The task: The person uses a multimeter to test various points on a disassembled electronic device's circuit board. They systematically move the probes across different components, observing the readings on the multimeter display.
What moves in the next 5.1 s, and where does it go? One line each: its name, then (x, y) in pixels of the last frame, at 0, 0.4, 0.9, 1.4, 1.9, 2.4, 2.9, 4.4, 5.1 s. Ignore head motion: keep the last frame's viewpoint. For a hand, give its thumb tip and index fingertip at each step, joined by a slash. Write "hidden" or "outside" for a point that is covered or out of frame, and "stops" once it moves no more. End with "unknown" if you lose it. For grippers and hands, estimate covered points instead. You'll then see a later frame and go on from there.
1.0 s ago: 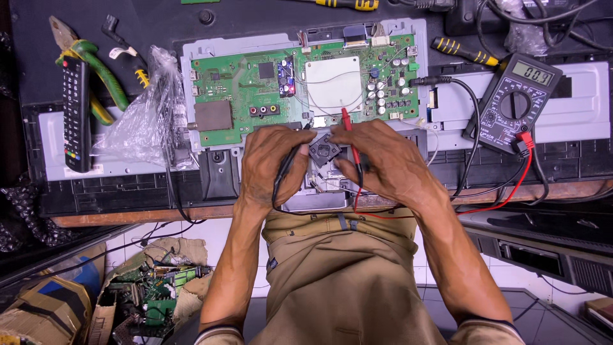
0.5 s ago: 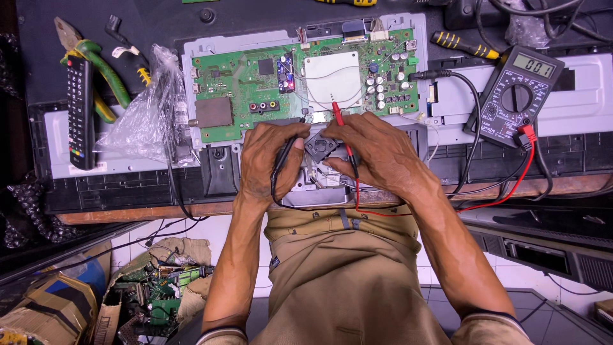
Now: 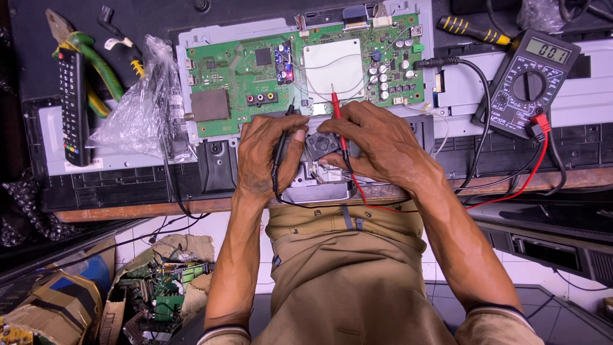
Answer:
red multimeter probe: (341, 132) (350, 131) (353, 129) (367, 123) (367, 124) (367, 126) (366, 127) (361, 130) (361, 130)
left hand: (300, 132)/(308, 120) (306, 145)/(313, 130) (318, 158)/(316, 127) (321, 156)/(317, 126) (322, 154)/(317, 127) (321, 154)/(314, 126) (321, 155)/(313, 126) (311, 140)/(314, 126) (312, 139)/(315, 125)
right hand: (325, 155)/(322, 130) (329, 159)/(326, 128) (331, 154)/(328, 120) (346, 124)/(337, 116) (346, 124)/(337, 118) (346, 128)/(336, 119) (345, 132)/(336, 118) (336, 135)/(330, 117) (335, 136)/(328, 116)

